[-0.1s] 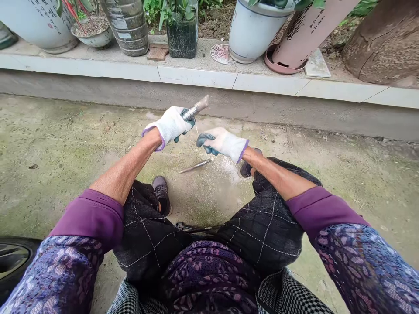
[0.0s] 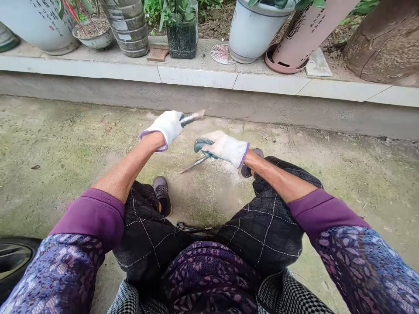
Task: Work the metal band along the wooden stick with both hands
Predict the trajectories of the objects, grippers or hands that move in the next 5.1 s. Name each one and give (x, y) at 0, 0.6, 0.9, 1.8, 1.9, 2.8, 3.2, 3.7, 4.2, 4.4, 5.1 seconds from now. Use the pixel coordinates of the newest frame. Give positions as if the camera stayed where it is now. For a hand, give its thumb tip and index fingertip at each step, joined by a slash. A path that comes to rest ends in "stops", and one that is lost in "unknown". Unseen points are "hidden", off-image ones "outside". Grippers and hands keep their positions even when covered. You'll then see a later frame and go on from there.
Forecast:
thick wooden stick wrapped with metal band: (184, 119) (189, 131) (181, 125) (183, 131) (185, 137) (198, 133) (186, 143) (185, 125) (193, 124) (180, 129) (184, 139)
thin stick wound with metal band: (194, 165) (201, 171) (201, 173) (203, 173) (203, 172) (201, 172) (202, 170) (202, 173) (202, 172) stops
right hand: (201, 148)/(198, 153) (211, 139)/(207, 143) (200, 146)/(197, 151) (209, 138)/(203, 142) (210, 137)/(206, 140) (217, 131)/(214, 133) (211, 140)/(207, 144) (205, 149)/(202, 151) (208, 136)/(207, 139) (204, 143)/(200, 146) (205, 144)/(201, 146)

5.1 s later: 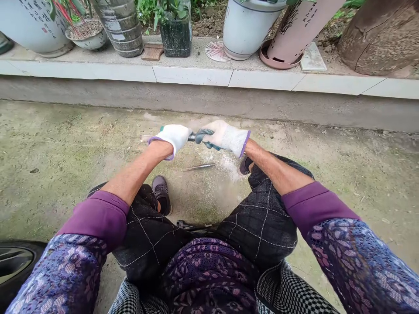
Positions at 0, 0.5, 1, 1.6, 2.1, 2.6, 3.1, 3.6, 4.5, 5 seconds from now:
thick wooden stick wrapped with metal band: (181, 138) (180, 118) (169, 108) (206, 109) (211, 113) (219, 111) (243, 91) (227, 133) (224, 134) (213, 155)
thin stick wound with metal band: (199, 167) (203, 163) (199, 159) (212, 145) (215, 147) (218, 150) (213, 155) (209, 156) stops
left hand: (184, 140)/(187, 140) (190, 126)/(193, 121) (174, 82)/(177, 87) (198, 103)/(194, 111) (210, 106)/(207, 106) (215, 110)/(202, 112) (219, 118)/(218, 120) (205, 141)/(208, 140) unknown
right hand: (201, 142)/(197, 145) (200, 144)/(195, 147) (214, 118)/(209, 116) (212, 116)/(206, 123) (217, 129)/(217, 125) (222, 124)/(217, 123) (237, 107)/(233, 105) (226, 139)/(226, 137) (223, 141)/(226, 140) (218, 161)/(216, 161)

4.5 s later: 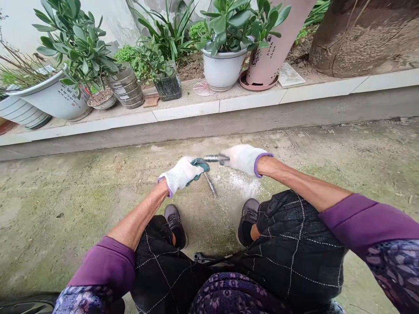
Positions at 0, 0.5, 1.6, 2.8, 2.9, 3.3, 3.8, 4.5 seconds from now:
thick wooden stick wrapped with metal band: (224, 158) (213, 183) (220, 178) (219, 144) (215, 140) (210, 183) (218, 140) (238, 168)
thin stick wound with metal band: (211, 181) (212, 180) (207, 186) (211, 185) (210, 187) (209, 190) (213, 192) (223, 192)
right hand: (224, 165)/(227, 164) (218, 190)/(218, 188) (219, 183)/(220, 182) (222, 152)/(223, 148) (217, 149)/(219, 146) (215, 193)/(213, 190) (218, 148)/(218, 143) (241, 173)/(241, 171)

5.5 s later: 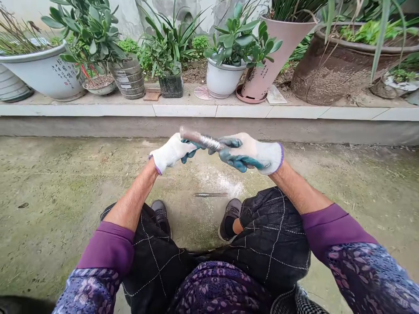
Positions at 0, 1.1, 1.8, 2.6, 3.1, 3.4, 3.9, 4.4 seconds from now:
thick wooden stick wrapped with metal band: (217, 145) (214, 174) (213, 144) (214, 182) (221, 134) (215, 167) (223, 143) (222, 132)
thin stick wound with metal band: (210, 194) (215, 193) (216, 197) (213, 201) (211, 203) (209, 207) (207, 207) (202, 214)
left hand: (199, 149)/(202, 150) (196, 159)/(203, 159) (205, 155)/(208, 152) (197, 163)/(201, 164) (208, 160)/(212, 161) (200, 161)/(205, 162) (209, 164)/(212, 166) (215, 161)/(219, 164)
right hand: (217, 157)/(212, 155) (220, 179)/(220, 179) (215, 149)/(215, 146) (221, 186)/(218, 184) (221, 140)/(222, 138) (219, 174)/(218, 173) (224, 150)/(224, 148) (223, 140)/(223, 138)

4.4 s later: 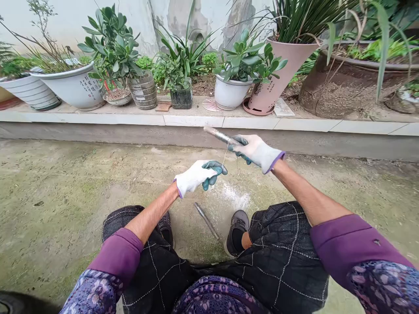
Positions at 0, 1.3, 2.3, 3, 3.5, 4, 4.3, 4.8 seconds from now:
thick wooden stick wrapped with metal band: (230, 141) hidden hidden (222, 177) (222, 147) (226, 168) (222, 150) (223, 174)
thin stick wound with metal band: (207, 222) (206, 216) (204, 208) (199, 205) (199, 206) (199, 205) (197, 206) (195, 204)
left hand: (221, 169)/(225, 172) (209, 170)/(213, 171) (211, 175)/(212, 174) (204, 166)/(208, 166) (210, 168)/(216, 167) (209, 172)/(214, 172) (210, 168)/(216, 168) (207, 173)/(212, 173)

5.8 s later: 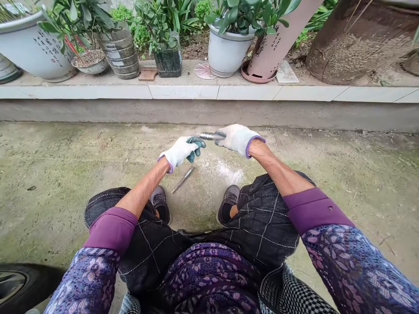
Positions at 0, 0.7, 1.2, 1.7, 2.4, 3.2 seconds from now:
thick wooden stick wrapped with metal band: (217, 137) (215, 159) (208, 130) (192, 133) (173, 129) (175, 132)
thin stick wound with metal band: (183, 180) (180, 178) (182, 174) (181, 170) (194, 173) (201, 175)
left hand: (199, 149)/(205, 148) (196, 154)/(202, 155) (198, 138)/(201, 136) (197, 125)/(194, 125) (188, 131)/(190, 124) (188, 139)/(189, 137)
right hand: (217, 142)/(217, 140) (216, 167)/(219, 164) (208, 139)/(208, 137) (197, 136)/(195, 133) (197, 137)/(195, 140) (203, 137)/(199, 140)

